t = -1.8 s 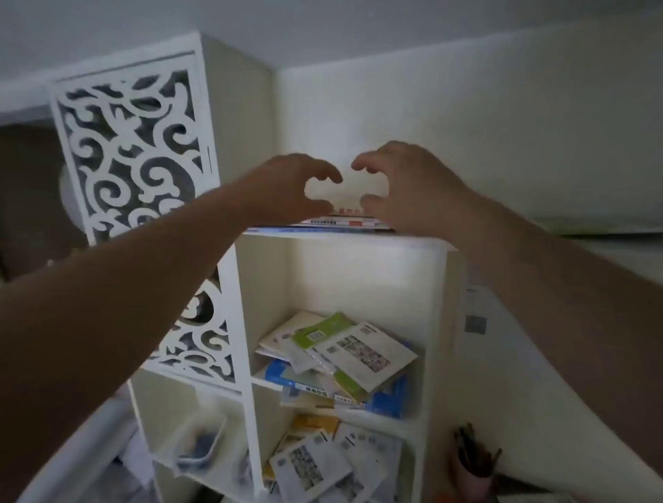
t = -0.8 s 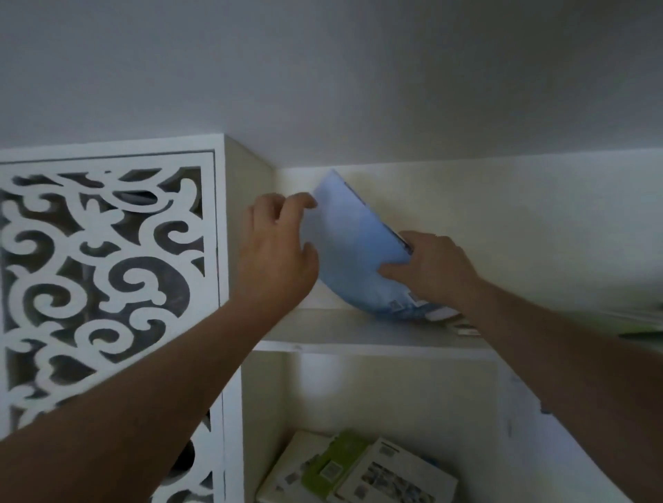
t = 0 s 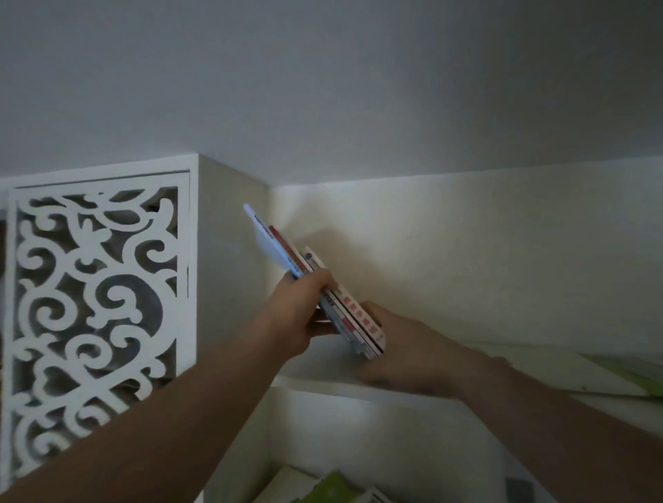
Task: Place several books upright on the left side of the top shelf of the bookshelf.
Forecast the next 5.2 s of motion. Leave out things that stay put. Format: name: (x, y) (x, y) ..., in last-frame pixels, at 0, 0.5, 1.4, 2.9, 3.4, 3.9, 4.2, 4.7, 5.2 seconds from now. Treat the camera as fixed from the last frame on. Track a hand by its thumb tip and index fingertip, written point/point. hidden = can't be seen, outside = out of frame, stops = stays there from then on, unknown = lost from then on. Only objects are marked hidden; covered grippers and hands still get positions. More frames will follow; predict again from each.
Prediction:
bundle of blue, red and white textbooks: (316, 282) (274, 257) (305, 280) (330, 283) (247, 276) (245, 276) (237, 277) (241, 272) (244, 271)
left hand: (334, 285)/(328, 279) (270, 288)/(292, 252) (302, 317)/(309, 271) (274, 277)/(302, 276) (253, 295)/(236, 259) (225, 294)/(202, 260) (271, 257)/(278, 224) (268, 254)/(278, 237) (257, 262)/(268, 249)
right hand: (355, 374)/(340, 313) (278, 361)/(312, 268) (294, 342)/(321, 258) (318, 324)/(338, 260) (219, 349)/(237, 259) (192, 337)/(247, 246) (210, 329)/(217, 302) (212, 340)/(230, 327) (198, 347)/(234, 284)

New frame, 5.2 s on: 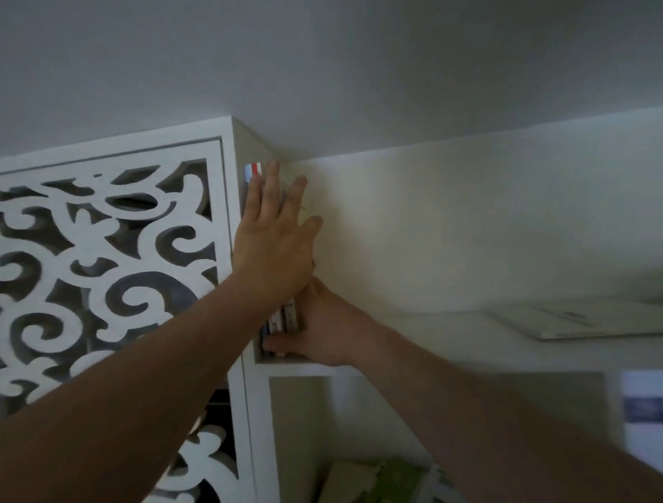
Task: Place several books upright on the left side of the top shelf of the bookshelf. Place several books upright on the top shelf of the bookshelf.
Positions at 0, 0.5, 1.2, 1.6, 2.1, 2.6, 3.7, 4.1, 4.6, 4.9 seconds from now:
thin cream book: (580, 318) (580, 318) (579, 253) (562, 254) (555, 253) (534, 236) (365, 234) (310, 264) (305, 223) (305, 223)
left hand: (305, 242)/(310, 228) (576, 285)/(593, 250) (501, 241)/(516, 247) (503, 248)/(498, 228) (505, 243)/(501, 225) (490, 220)/(489, 210) (359, 250)/(344, 202) (295, 284)/(296, 246) (342, 295)/(355, 266) (585, 310)/(584, 278)
right hand: (258, 346)/(279, 271) (642, 273)/(631, 263) outside outside outside outside (397, 301)/(396, 238) (281, 323)/(285, 239) (413, 314)/(393, 283) outside

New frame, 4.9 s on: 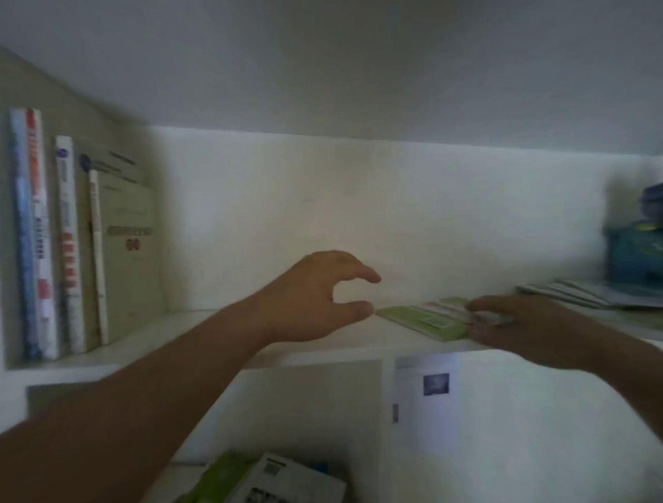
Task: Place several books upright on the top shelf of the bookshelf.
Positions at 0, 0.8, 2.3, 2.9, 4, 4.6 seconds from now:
green illustrated book: (443, 317) (430, 210) (123, 221) hidden (138, 239) (138, 239)
yellow book with orange flower: (622, 319) (622, 319) (622, 319) (622, 319) (398, 226) (219, 256)
left hand: (372, 306)/(380, 278) (406, 244)/(413, 216) (175, 257)/(179, 212) (658, 347)/outside (367, 264)/(357, 246) (197, 259)/(183, 240)
right hand: (461, 323)/(457, 300) (457, 260)/(454, 250) (129, 331)/(131, 306) outside (415, 225)/(426, 201) (237, 267)/(255, 227)

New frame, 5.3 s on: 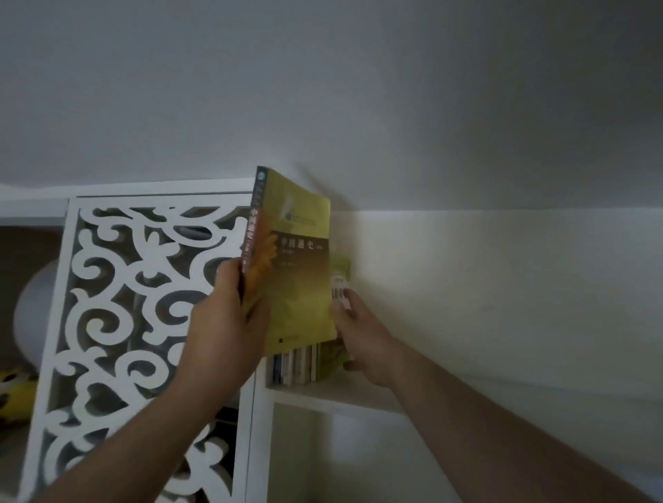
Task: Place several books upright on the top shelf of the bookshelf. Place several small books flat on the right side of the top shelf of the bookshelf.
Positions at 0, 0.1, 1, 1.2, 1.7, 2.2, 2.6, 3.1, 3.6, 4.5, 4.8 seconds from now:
thin cream book: (314, 363) (313, 360) (408, 311) (413, 311) (324, 296) (378, 317) (324, 315) (323, 339) hidden hidden hidden
green illustrated book: (339, 301) (331, 297) (430, 305) (434, 295) (336, 291) (394, 298) (337, 308) (344, 313) hidden hidden hidden
yellow book with orange flower: (288, 264) (270, 259) (329, 283) (350, 298) (313, 306) (323, 328) (315, 329) (315, 329) hidden hidden hidden
left hand: (262, 292)/(255, 277) (244, 287)/(236, 268) (304, 309)/(302, 281) (331, 324)/(321, 273) (314, 351)/(292, 294) (343, 269)/(342, 251) (317, 259)/(328, 233) (327, 288)/(326, 278) outside outside outside
right hand: (335, 296)/(338, 291) (312, 294)/(326, 280) (419, 320)/(413, 284) (414, 322)/(419, 282) (311, 304)/(325, 276) (383, 309)/(386, 294) (312, 320)/(334, 282) (337, 380)/(336, 326) outside outside outside

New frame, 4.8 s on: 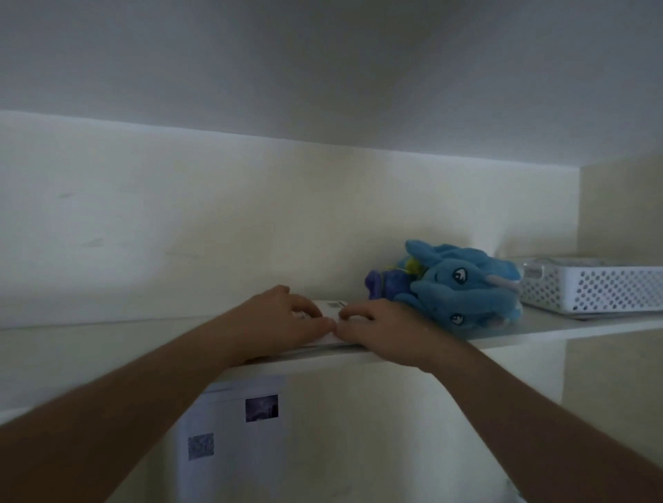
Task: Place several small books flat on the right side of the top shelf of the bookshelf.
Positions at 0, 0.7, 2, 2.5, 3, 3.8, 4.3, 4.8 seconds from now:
stack of small picture books: (326, 324) (334, 343) (312, 310) (304, 315) (303, 317) (258, 334) (156, 263) (76, 275)
blue plush elephant: (454, 287) (568, 253) (540, 246) (539, 239) (539, 238) (493, 262) stops
left hand: (339, 322)/(329, 317) (411, 340)/(396, 312) (403, 331)/(399, 326) (402, 330)/(397, 327) (402, 331)/(397, 329) (278, 314)/(273, 308) (145, 261)/(156, 250) (59, 283)/(87, 252)
right hand: (334, 326)/(342, 324) (489, 289)/(474, 251) (477, 256)/(467, 243) (474, 260)/(463, 250) (465, 260)/(461, 264) (266, 306)/(286, 294) (289, 236)/(271, 265) (98, 295)/(127, 257)

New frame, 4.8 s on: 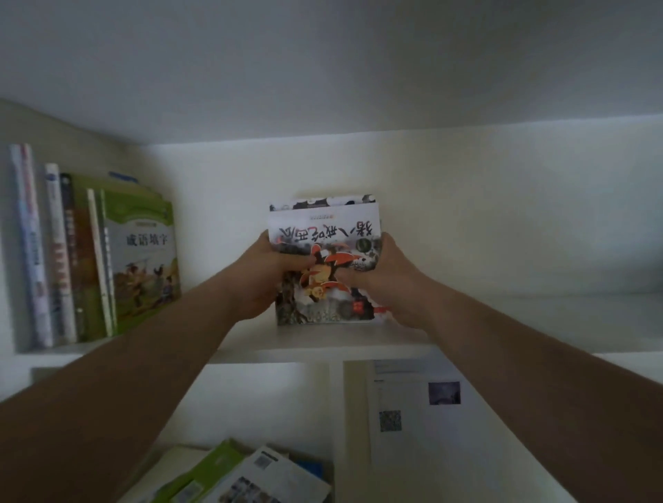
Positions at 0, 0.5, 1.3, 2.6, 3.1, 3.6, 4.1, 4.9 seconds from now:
stack of small picture books: (326, 261) (325, 270) (293, 223) (297, 266) (318, 264) (289, 270) (604, 299) (640, 312)
left hand: (319, 267)/(328, 243) (313, 296)/(314, 258) (278, 245)/(236, 214) (279, 271)/(285, 260) (253, 245)/(276, 247) (258, 236)/(288, 260) (270, 254)/(288, 274) (308, 294)/(305, 289)
right hand: (337, 278)/(351, 247) (361, 271)/(384, 249) (343, 219)/(356, 215) (372, 264)/(370, 257) (409, 269)/(408, 252) (318, 264)/(330, 255) (635, 298)/(644, 299) (451, 309)/(445, 286)

